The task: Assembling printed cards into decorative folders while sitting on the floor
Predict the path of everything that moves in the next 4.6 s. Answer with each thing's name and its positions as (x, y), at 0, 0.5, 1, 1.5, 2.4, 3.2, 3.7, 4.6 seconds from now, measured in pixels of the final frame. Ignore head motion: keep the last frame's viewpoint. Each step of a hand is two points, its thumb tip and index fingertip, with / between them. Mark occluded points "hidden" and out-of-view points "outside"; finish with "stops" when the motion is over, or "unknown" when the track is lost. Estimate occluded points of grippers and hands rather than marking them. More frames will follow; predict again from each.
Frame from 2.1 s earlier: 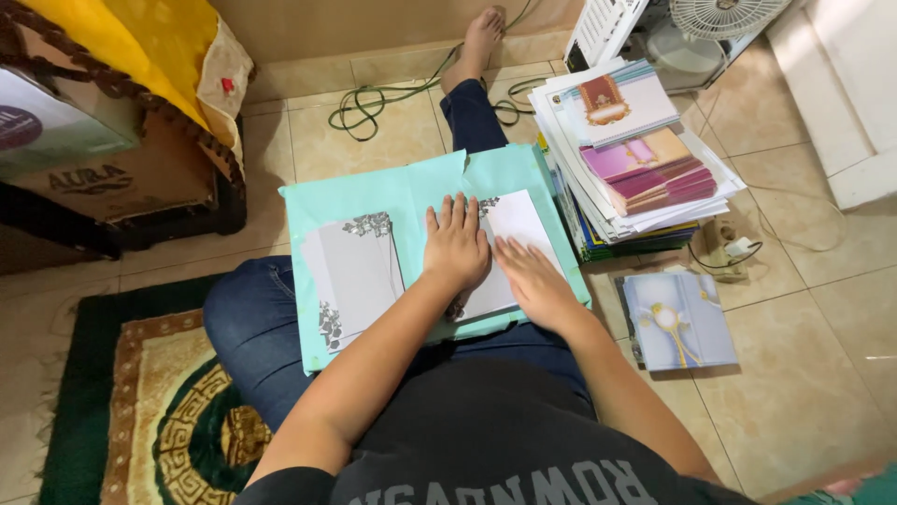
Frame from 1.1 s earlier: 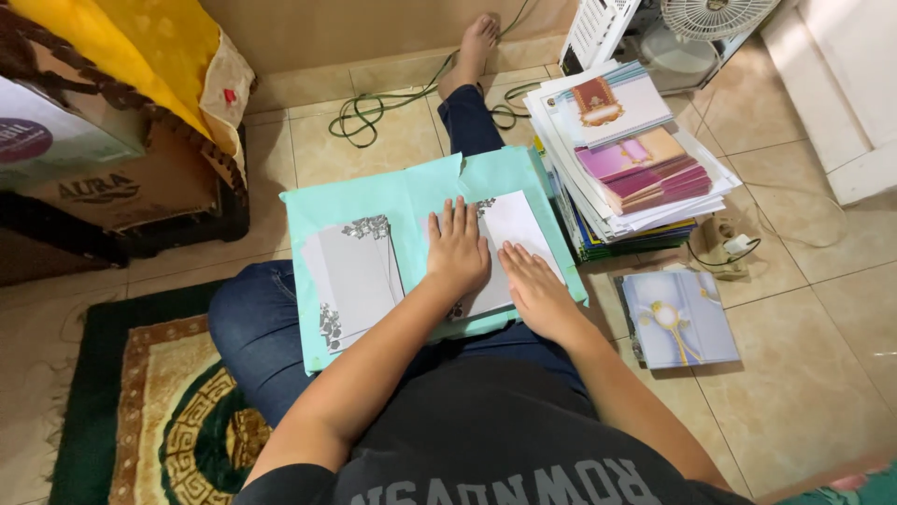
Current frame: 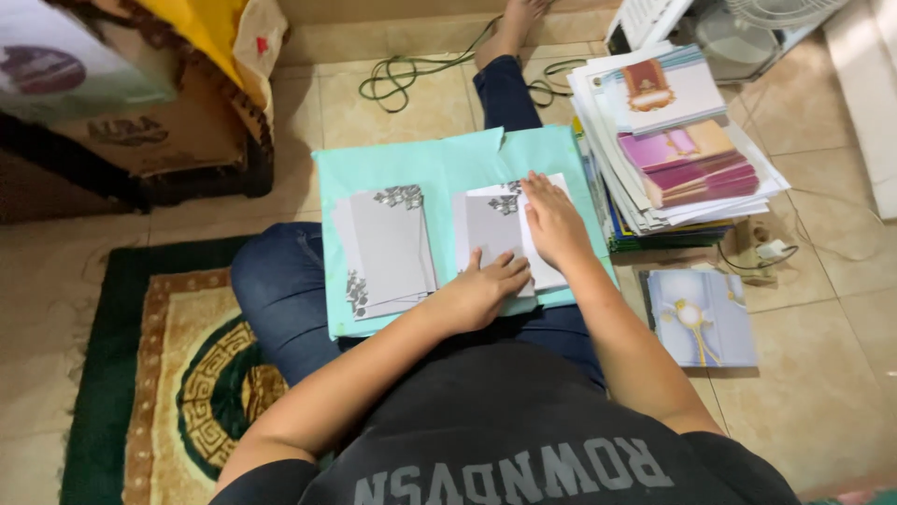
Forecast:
grey card with black floral corners: (493, 241) (396, 247) stops
grey card with black floral corners: (540, 241) (540, 241) (540, 241) (517, 232) (530, 233) (516, 236) (501, 235) (501, 238)
left hand: (499, 298)/(532, 269) (427, 322)/(449, 279) (502, 287)/(499, 286) (539, 252)/(539, 227) (546, 224)/(539, 215) (531, 217)/(530, 213) (520, 233)/(516, 190) (519, 217)/(515, 184)
right hand: (526, 206)/(521, 180) (520, 207)/(518, 181) (519, 208)/(521, 182) (535, 206)/(535, 184) (561, 252)/(555, 233) (611, 243)/(606, 221) (536, 259)/(527, 236) (539, 240)/(524, 210)

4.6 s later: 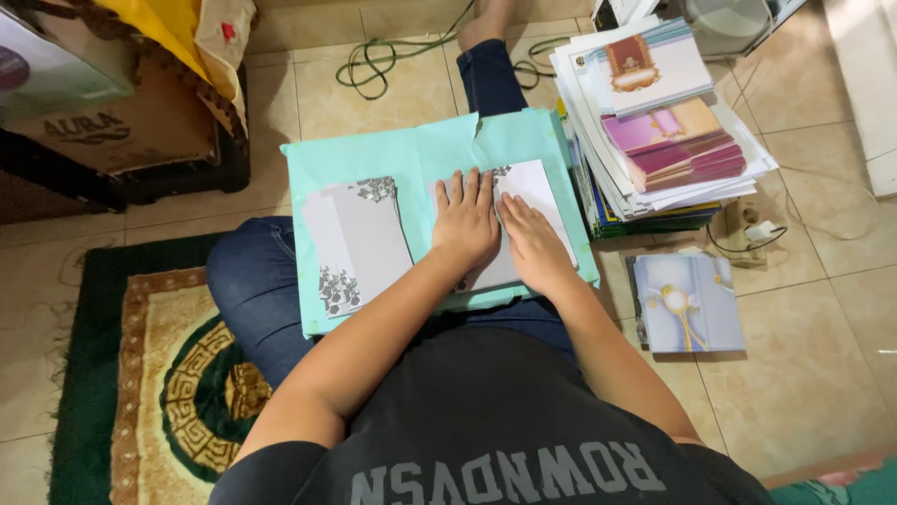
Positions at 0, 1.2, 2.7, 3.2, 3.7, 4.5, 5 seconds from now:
left hand: (490, 211)/(486, 176) (492, 210)/(485, 176) (497, 209)/(492, 173) (493, 204)/(485, 173) (492, 204)/(485, 171) (502, 211)/(504, 177) (505, 215)/(507, 181)
right hand: (513, 235)/(497, 204) (517, 251)/(501, 219) (523, 268)/(511, 234) (509, 230)/(494, 199) (507, 214)/(494, 182) (523, 268)/(513, 232) (525, 265)/(513, 230)

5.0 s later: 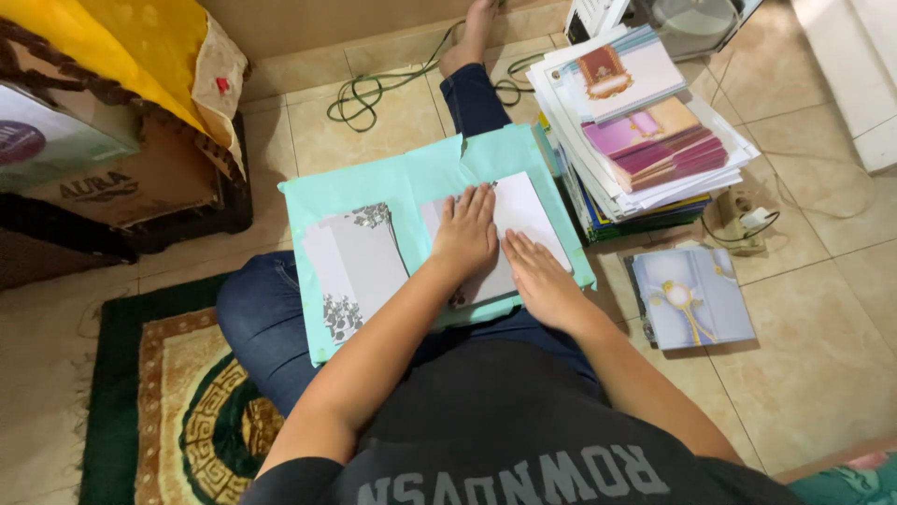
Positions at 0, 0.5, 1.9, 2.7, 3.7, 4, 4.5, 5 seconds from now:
grey card with black floral corners: (464, 248) (461, 250) (451, 247) (366, 270) stops
grey card with black floral corners: (521, 216) (521, 216) (521, 216) (521, 216) (480, 243) (481, 240) (470, 243) (467, 250)
left hand: (493, 226)/(492, 194) (493, 256)/(488, 217) (466, 293)/(492, 278) (487, 266)/(487, 236) (502, 228)/(491, 199) (504, 229)/(492, 201) (484, 237)/(455, 182) (484, 225)/(481, 195)
right hand: (517, 273)/(502, 240) (499, 224)/(484, 193) (480, 198)/(479, 180) (521, 228)/(535, 198) (513, 253)/(499, 236) (530, 237)/(515, 224) (505, 255)/(484, 235) (513, 273)/(488, 249)

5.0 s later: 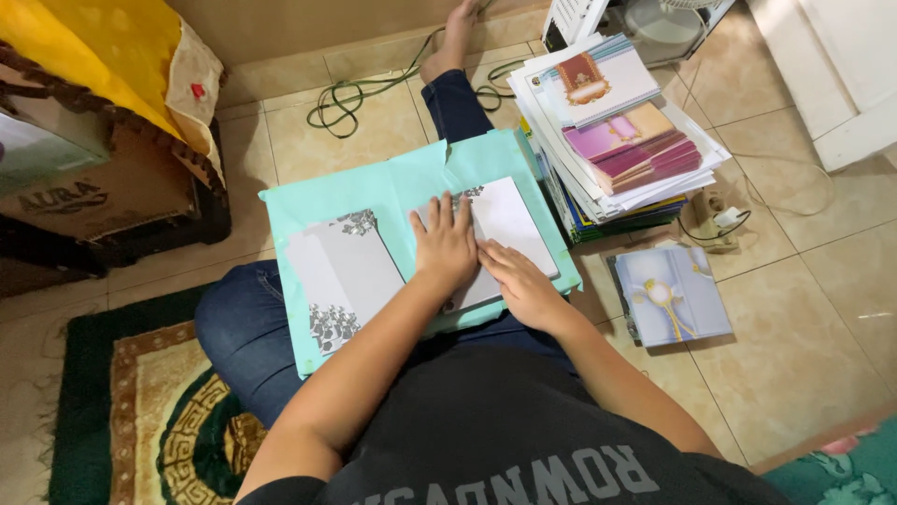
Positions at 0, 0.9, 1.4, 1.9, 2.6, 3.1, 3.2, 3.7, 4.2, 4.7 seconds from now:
right hand: (501, 277)/(476, 254) (493, 252)/(472, 225) (501, 273)/(478, 246) (480, 227)/(462, 197) (479, 225)/(462, 197) (502, 274)/(477, 243) (494, 257)/(470, 226) (494, 258)/(474, 231) (476, 219)/(459, 192) (500, 272)/(486, 240)

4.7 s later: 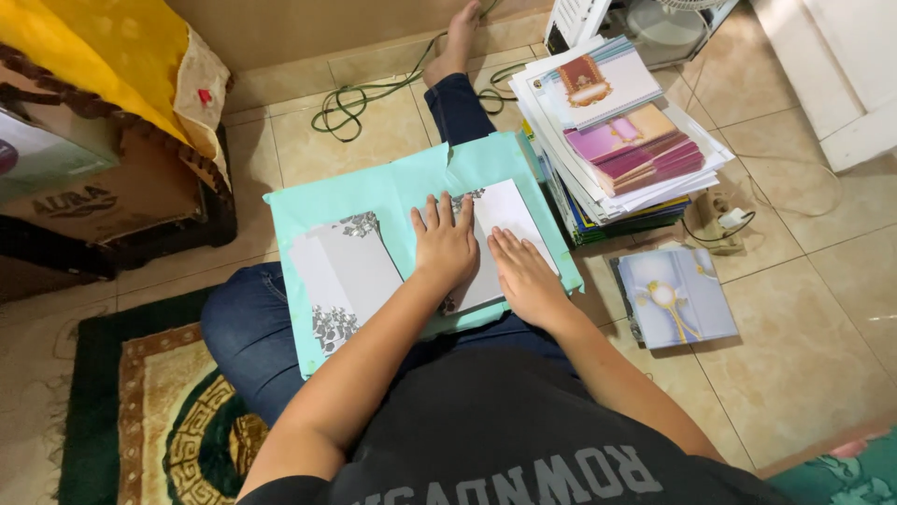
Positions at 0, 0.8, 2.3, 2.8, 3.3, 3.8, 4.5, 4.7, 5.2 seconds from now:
left hand: (467, 231)/(466, 198) (472, 233)/(464, 198) (472, 232)/(461, 198) (475, 228)/(471, 199) (473, 223)/(464, 194) (471, 224)/(459, 194) (464, 224)/(457, 195) (458, 226)/(454, 207) (478, 315)/(512, 239)
right hand: (501, 271)/(488, 239) (497, 264)/(483, 232) (496, 263)/(474, 232) (498, 270)/(485, 240) (490, 255)/(478, 225) (488, 240)/(472, 209) (495, 260)/(481, 230) (481, 254)/(480, 226) (488, 238)/(489, 247)

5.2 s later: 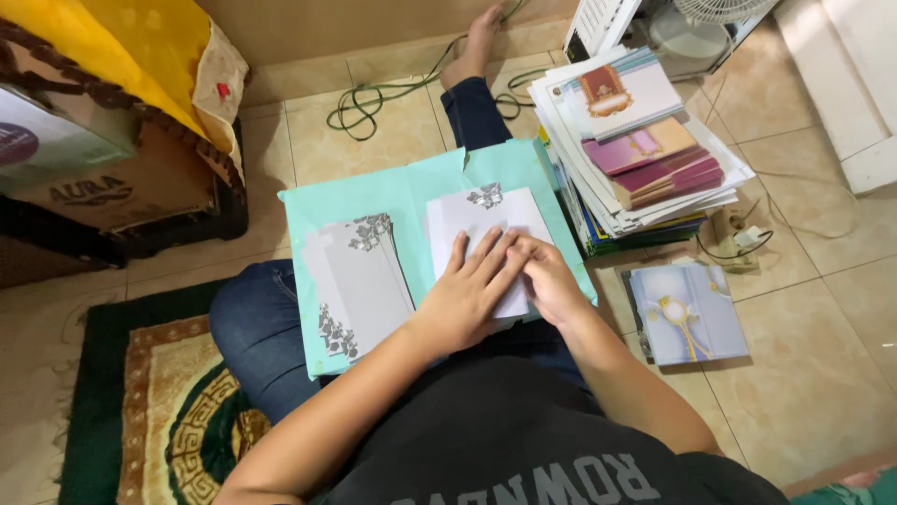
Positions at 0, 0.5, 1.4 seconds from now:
grey card with black floral corners: (472, 252) (370, 278) (361, 280)
left hand: (488, 325)/(528, 250) (408, 321)/(413, 295) (511, 275)/(505, 239)
right hand: (504, 248)/(504, 256) (477, 275)/(471, 277) (520, 271)/(556, 240)

